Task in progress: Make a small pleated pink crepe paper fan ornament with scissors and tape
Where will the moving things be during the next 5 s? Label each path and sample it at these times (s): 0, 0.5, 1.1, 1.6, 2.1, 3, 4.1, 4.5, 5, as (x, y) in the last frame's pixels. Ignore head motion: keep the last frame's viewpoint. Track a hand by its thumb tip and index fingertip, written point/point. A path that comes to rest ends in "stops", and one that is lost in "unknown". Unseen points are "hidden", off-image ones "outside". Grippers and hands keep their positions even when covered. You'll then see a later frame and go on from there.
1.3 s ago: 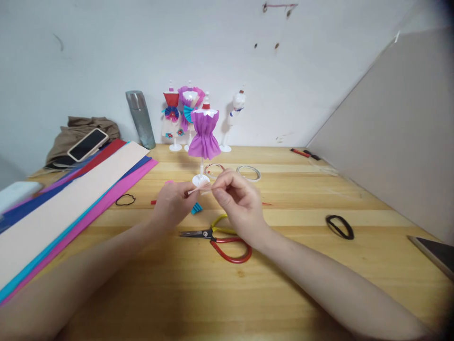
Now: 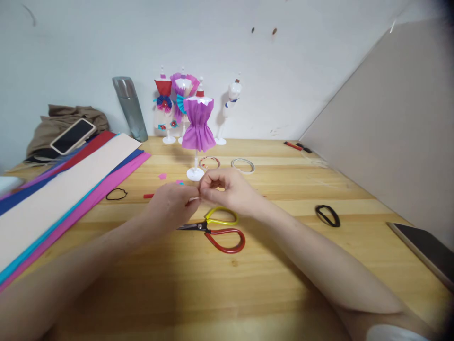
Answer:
right hand: (203, 194)/(205, 198) (205, 195)/(206, 198) (202, 194)/(205, 197) (202, 192)/(205, 195) (201, 187)/(207, 190) (200, 190)/(204, 193) (199, 187)/(203, 188) (201, 185)/(207, 187) (202, 186)/(205, 192)

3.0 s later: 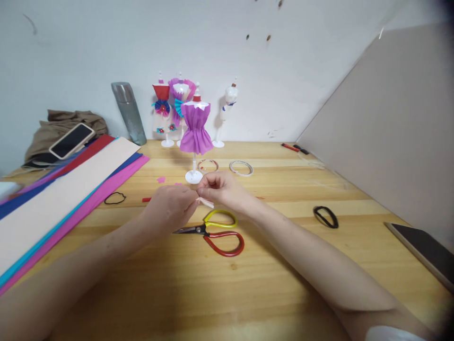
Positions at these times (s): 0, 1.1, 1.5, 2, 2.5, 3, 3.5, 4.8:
pale pink pleated crepe paper piece: (204, 201) (203, 199) (203, 199) (202, 201) (199, 200) (196, 191) (196, 191) (203, 192)
right hand: (197, 193)/(202, 196) (196, 190)/(200, 192) (199, 189)/(204, 190) (200, 190)/(203, 195) (199, 192)/(204, 200) (196, 193)/(193, 187) (193, 195)/(191, 191) (194, 200)/(191, 191)

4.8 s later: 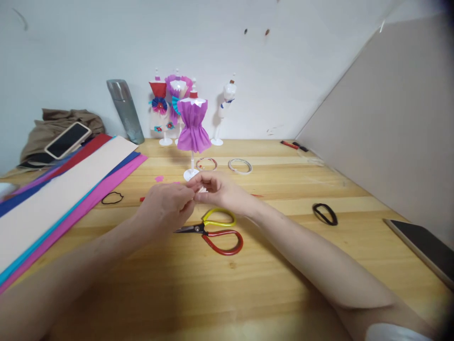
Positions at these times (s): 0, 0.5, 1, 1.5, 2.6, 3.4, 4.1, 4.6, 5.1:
pale pink pleated crepe paper piece: (201, 190) (199, 197) (203, 200) (201, 194) (201, 198) (199, 193) (191, 182) (190, 190) (198, 195)
left hand: (189, 197)/(180, 212) (188, 200)/(184, 211) (187, 199)/(182, 212) (188, 195)/(182, 207) (188, 193)/(197, 193) (188, 189)/(187, 198) (183, 181)/(181, 189) (190, 190)/(188, 199) unknown
right hand: (192, 199)/(189, 190) (196, 201)/(185, 186) (194, 198)/(187, 188) (193, 198)/(190, 196) (193, 195)/(194, 191) (194, 182)/(191, 187) (203, 172)/(203, 170) (197, 183)/(196, 183) (195, 189)/(200, 191)

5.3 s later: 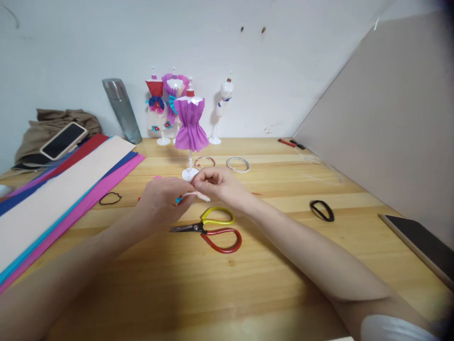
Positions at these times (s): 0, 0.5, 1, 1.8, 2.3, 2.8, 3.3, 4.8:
pale pink pleated crepe paper piece: (197, 194) (200, 196) (199, 195) (190, 172) (191, 171) (191, 171) (194, 175) (187, 177)
left hand: (191, 192)/(193, 201) (191, 193)/(197, 200) (189, 195)/(187, 203) (188, 176)/(184, 181) (190, 177)/(188, 180) (192, 176)/(188, 179) (192, 180)/(189, 185) (189, 181)/(184, 184)
right hand: (193, 186)/(199, 191) (191, 185)/(199, 191) (191, 186)/(200, 192) (189, 182)/(198, 194) (185, 187)/(198, 200) (186, 182)/(197, 198) (190, 182)/(194, 198) (188, 183)/(192, 200)

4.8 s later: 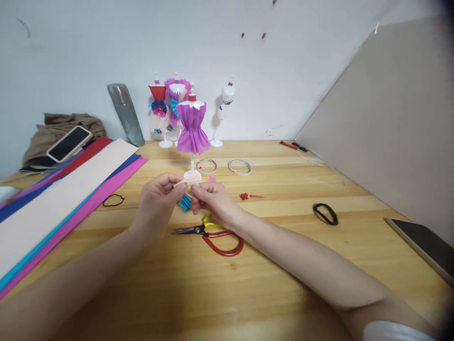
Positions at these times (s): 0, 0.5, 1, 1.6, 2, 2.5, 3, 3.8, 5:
pale pink pleated crepe paper piece: (189, 179) (187, 176) (187, 174) (191, 176) (193, 177) (196, 180) (197, 181) (196, 180) (200, 185)
left hand: (191, 184)/(186, 186) (190, 181)/(185, 184) (192, 179)/(189, 184) (188, 181)/(188, 184) (186, 181)/(189, 185) (189, 184)/(191, 189) (196, 187)/(195, 189) (196, 186)/(193, 189) (201, 190)/(201, 196)

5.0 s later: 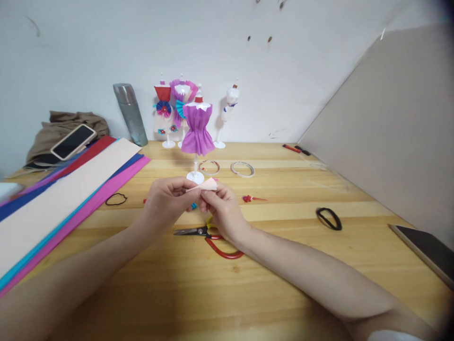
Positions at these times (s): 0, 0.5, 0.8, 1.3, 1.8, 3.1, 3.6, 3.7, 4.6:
pale pink pleated crepe paper piece: (204, 186) (205, 198) (204, 207) (202, 205) (199, 207) (200, 189) (201, 192) (200, 192) (194, 189)
left hand: (206, 192)/(205, 197) (199, 195)/(201, 205) (195, 197)/(197, 209) (187, 200)/(190, 206) (190, 198)/(184, 209) (194, 189)/(189, 202) (200, 193)/(194, 203) (199, 194)/(196, 201) (193, 188)/(193, 193)
right hand: (200, 189)/(201, 197) (200, 193)/(201, 196) (198, 196)/(200, 198) (195, 195)/(204, 199) (194, 199)/(201, 206) (201, 192)/(195, 185) (205, 193)/(203, 197) (205, 192)/(203, 197) (198, 192)/(199, 192)

